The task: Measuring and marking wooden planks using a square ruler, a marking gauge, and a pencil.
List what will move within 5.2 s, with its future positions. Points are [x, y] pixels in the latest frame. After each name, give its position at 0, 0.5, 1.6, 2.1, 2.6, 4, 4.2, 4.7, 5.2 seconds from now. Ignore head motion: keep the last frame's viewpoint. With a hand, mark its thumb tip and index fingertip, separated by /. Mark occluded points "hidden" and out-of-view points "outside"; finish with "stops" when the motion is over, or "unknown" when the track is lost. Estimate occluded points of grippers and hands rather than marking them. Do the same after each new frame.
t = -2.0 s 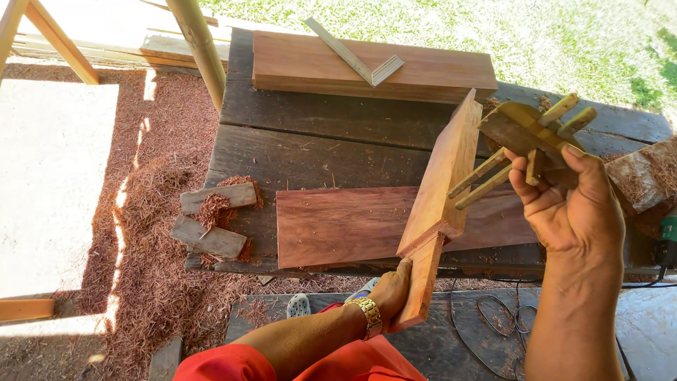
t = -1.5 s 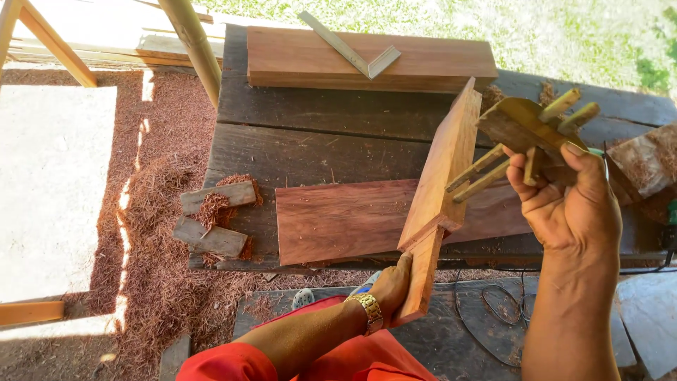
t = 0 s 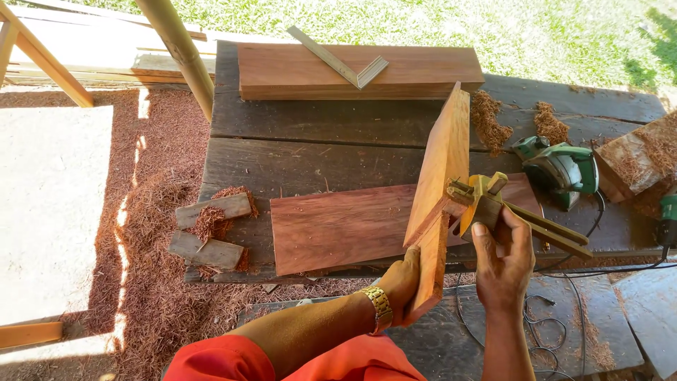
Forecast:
wooden plank with tenons at both ends: [441, 190] [443, 194] [437, 193] [431, 194] [427, 186] [424, 195] [423, 193] [409, 207] [413, 199]
wooden marking gauge: [489, 205] [491, 203] [480, 210] [496, 205] [450, 227] [479, 241] [547, 204] [449, 172] [571, 140]
left hand: [415, 252]/[428, 260] [409, 254]/[424, 258] [409, 249]/[427, 265] [393, 256]/[405, 286] [386, 253]/[396, 289] [373, 267]/[378, 293] [368, 269]/[372, 296] [363, 279]/[372, 307] [366, 279]/[374, 308]
right hand: [480, 226]/[500, 207] [482, 225]/[503, 207] [467, 243]/[491, 191] [511, 206]/[511, 208] [465, 224]/[462, 235] [472, 251]/[471, 251] [525, 234]/[532, 219] [458, 213]/[465, 181] [528, 196]/[545, 180]

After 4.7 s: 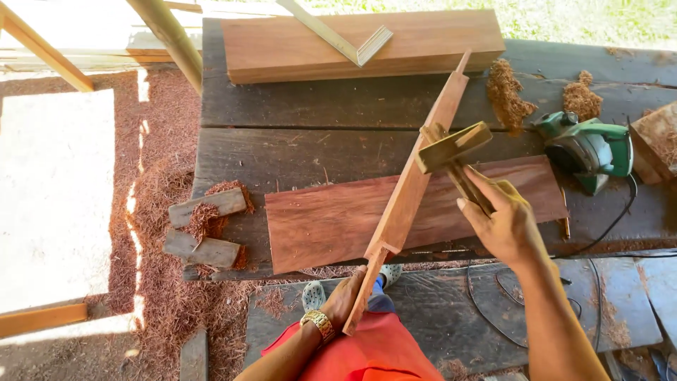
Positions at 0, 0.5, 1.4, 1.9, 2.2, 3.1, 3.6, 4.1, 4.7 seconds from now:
wooden plank with tenons at both ends: [413, 186] [416, 178] [417, 187] [419, 185] [422, 183] [420, 180] [422, 182] [434, 181] [439, 181]
wooden marking gauge: [453, 151] [603, 114] [443, 164] [527, 192] [499, 216] [452, 240] [444, 238] [460, 240] [474, 238]
left hand: [361, 263]/[371, 292] [363, 265]/[373, 292] [365, 267]/[374, 292] [365, 270]/[377, 278] [369, 265]/[380, 294] [367, 259]/[381, 286] [374, 258]/[384, 280] [393, 255]/[407, 273] [400, 250]/[413, 272]
right hand: [461, 199]/[471, 163] [543, 184]/[566, 165] [465, 215]/[467, 189] [501, 231]/[507, 200] [498, 244]/[495, 230] [476, 252]/[473, 237] [464, 251]/[463, 234] [482, 255]/[479, 237] [478, 249]/[479, 228]

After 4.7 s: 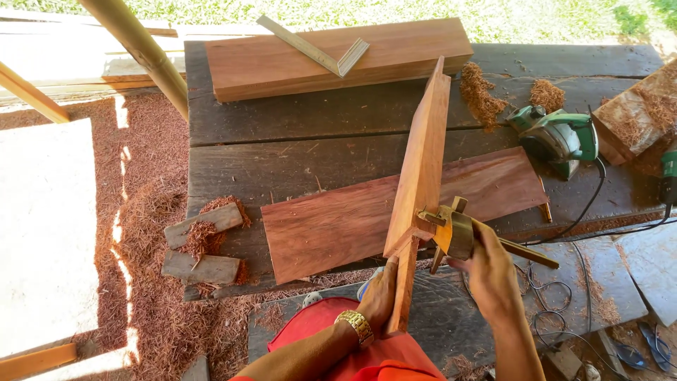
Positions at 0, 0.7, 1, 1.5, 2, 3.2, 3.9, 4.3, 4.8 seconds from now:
wooden plank with tenons at both ends: [419, 182] [420, 177] [423, 175] [423, 173] [425, 172] [431, 173] [428, 173] [428, 179] [424, 184]
wooden marking gauge: [457, 233] [457, 224] [458, 222] [461, 210] [465, 193] [483, 175] [480, 174] [477, 180] [479, 206]
left hand: [389, 253]/[405, 273] [397, 250]/[414, 277] [397, 248]/[414, 277] [396, 243]/[416, 271] [395, 236]/[416, 261] [414, 223]/[435, 236] [401, 222]/[416, 241] [406, 234]/[416, 256] [401, 257]/[407, 281]
right hand: [462, 244]/[460, 223] [467, 222]/[460, 218] [468, 222]/[461, 217] [469, 214]/[465, 208] [471, 203]/[477, 190] [485, 186]/[499, 168] [480, 186]/[496, 168] [476, 195]/[493, 176] [498, 217]/[497, 201]

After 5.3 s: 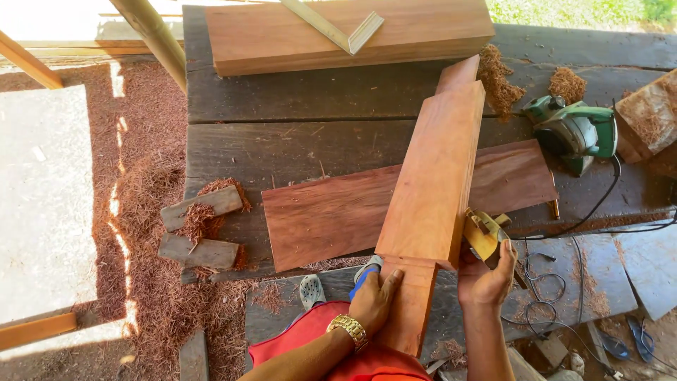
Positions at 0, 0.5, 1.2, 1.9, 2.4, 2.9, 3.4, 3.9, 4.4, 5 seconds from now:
wooden plank with tenons at both ends: [432, 193] [433, 193] [431, 190] [431, 193] [433, 190] [425, 191] [427, 190] [429, 191] [454, 183] [457, 182]
wooden marking gauge: [486, 237] [472, 248] [456, 256] [458, 259] [454, 257] [454, 251] [457, 251] [471, 244] [505, 235] [507, 231]
left hand: [397, 274]/[381, 288] [399, 272]/[378, 272] [389, 289]/[388, 284] [391, 288]/[389, 280] [390, 277]/[382, 279] [383, 272]/[368, 273] [385, 268]/[366, 266] [391, 259]/[384, 271] [420, 257]/[427, 277] [429, 252]/[437, 278]
right hand: [510, 242]/[491, 220] [494, 251]/[476, 234] [473, 255]/[464, 248] [451, 257]/[458, 253] [451, 254]/[455, 250] [454, 249]/[454, 244] [460, 248]/[459, 245] [484, 243]/[475, 228] [522, 245]/[517, 221] [524, 230]/[501, 208]

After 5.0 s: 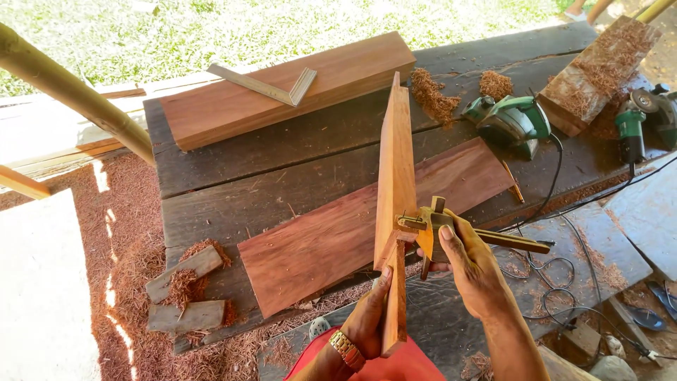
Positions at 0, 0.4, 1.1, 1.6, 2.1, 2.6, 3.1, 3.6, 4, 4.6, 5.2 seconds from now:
wooden plank with tenons at both ends: [395, 196] [395, 197] [396, 196] [397, 192] [402, 187] [400, 185] [386, 190] [357, 201] [370, 169] [352, 126] [374, 93]
wooden marking gauge: [437, 231] [436, 229] [437, 228] [439, 203] [446, 181] [445, 182] [441, 219] [442, 246] [464, 224] [521, 173] [526, 169]
left hand: [385, 268]/[402, 291] [388, 269]/[407, 293] [389, 265]/[408, 287] [391, 253]/[414, 278] [398, 235]/[426, 271] [397, 233]/[426, 261] [369, 268]/[383, 295] [321, 284]/[319, 299] [304, 255]/[290, 263] [246, 204]/[236, 213] [260, 180]/[249, 177]
right hand: [446, 227]/[430, 211] [444, 225]/[430, 210] [444, 227]/[436, 212] [442, 210]/[440, 185] [445, 195]/[458, 162] [445, 198]/[454, 167] [447, 229]/[450, 200] [465, 248]/[450, 237] [485, 220]/[469, 219] [535, 165]/[517, 166] [530, 170]/[531, 167]

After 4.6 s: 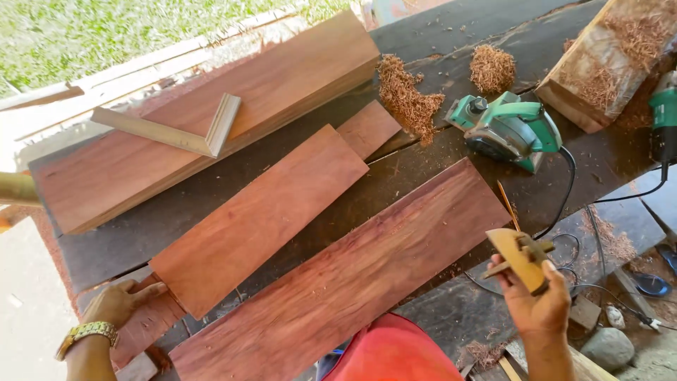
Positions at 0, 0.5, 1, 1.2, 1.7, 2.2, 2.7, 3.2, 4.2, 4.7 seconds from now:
wooden plank with tenons at both ends: [259, 222] [279, 186] [242, 193] stops
wooden marking gauge: [521, 259] [536, 232] [543, 220] [539, 219] [526, 218] [539, 190] [509, 124] [461, 83] [430, 249] [432, 260]
wide reddish wooden plank: [349, 277] [349, 277] [363, 265] [375, 273] [363, 274] [352, 272] [338, 254] [310, 237] [313, 205] [315, 205]
left hand: [157, 288]/[155, 289] [166, 264]/[154, 258] outside outside outside outside [104, 356]/[115, 363] [207, 309]/[162, 287] [234, 261]/[207, 238] [230, 257]/[205, 238]
right hand: [544, 259]/[519, 241] [539, 237]/[543, 222] [551, 224]/[539, 215] unknown

